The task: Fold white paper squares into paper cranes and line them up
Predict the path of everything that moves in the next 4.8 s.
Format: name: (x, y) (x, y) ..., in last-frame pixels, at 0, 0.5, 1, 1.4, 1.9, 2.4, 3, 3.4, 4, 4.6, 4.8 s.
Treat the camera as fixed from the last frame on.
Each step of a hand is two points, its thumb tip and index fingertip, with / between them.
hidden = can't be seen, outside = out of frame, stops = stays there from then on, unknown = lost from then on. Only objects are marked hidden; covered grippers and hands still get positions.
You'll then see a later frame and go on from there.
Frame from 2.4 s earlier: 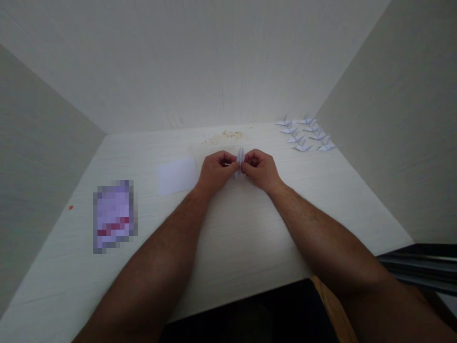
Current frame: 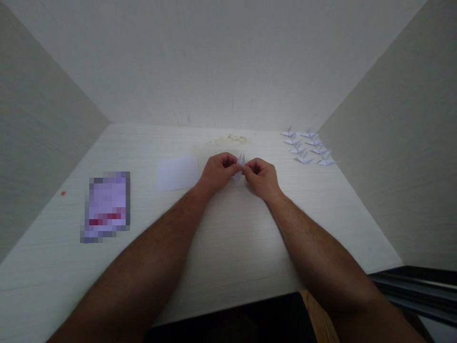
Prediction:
left hand: (242, 167)/(237, 166) (243, 167)/(237, 171) (242, 168)/(238, 169) (242, 166)/(238, 169) (246, 168)/(239, 172) (245, 170)/(239, 174) stops

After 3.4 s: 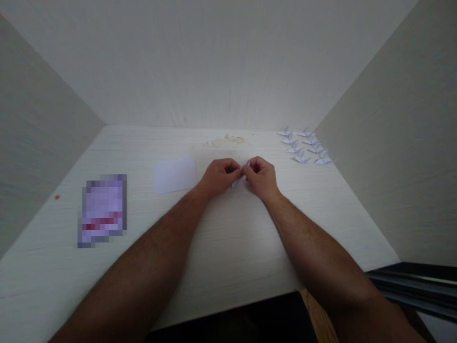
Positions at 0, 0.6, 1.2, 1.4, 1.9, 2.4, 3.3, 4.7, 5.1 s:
partly folded white paper crane: (242, 173) (242, 174) (241, 174) (242, 175) (243, 174) (243, 172) (243, 170) (235, 167) (239, 163)
left hand: (246, 171)/(239, 175) (246, 173)/(237, 177) (246, 172)/(239, 176) (247, 172)/(239, 177) (244, 173)/(238, 177) (245, 172)/(237, 178) (243, 173)/(235, 177) (236, 170)/(234, 161) (237, 167)/(232, 165)
right hand: (244, 167)/(246, 170) (244, 167)/(249, 172) (241, 166)/(243, 169) (242, 168)/(245, 172) (245, 162)/(246, 171) (243, 167)/(251, 174) (247, 158)/(246, 167) (242, 169)/(244, 171) (241, 166)/(250, 161)

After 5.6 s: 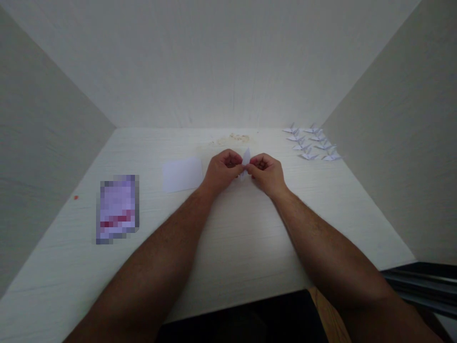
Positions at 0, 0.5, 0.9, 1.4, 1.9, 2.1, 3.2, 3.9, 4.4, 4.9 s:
right hand: (245, 166)/(250, 165) (245, 168)/(250, 167) (246, 170)/(249, 168) (248, 171)/(248, 168) (250, 174)/(249, 170) (250, 174)/(249, 170) (244, 167)/(249, 168) stops

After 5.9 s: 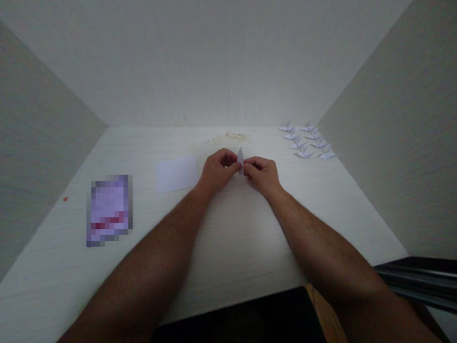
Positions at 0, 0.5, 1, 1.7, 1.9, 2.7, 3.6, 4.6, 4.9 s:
partly folded white paper crane: (241, 162) (241, 163) (241, 167) (241, 172) (240, 173) (240, 170) (241, 166) (238, 161) (239, 162)

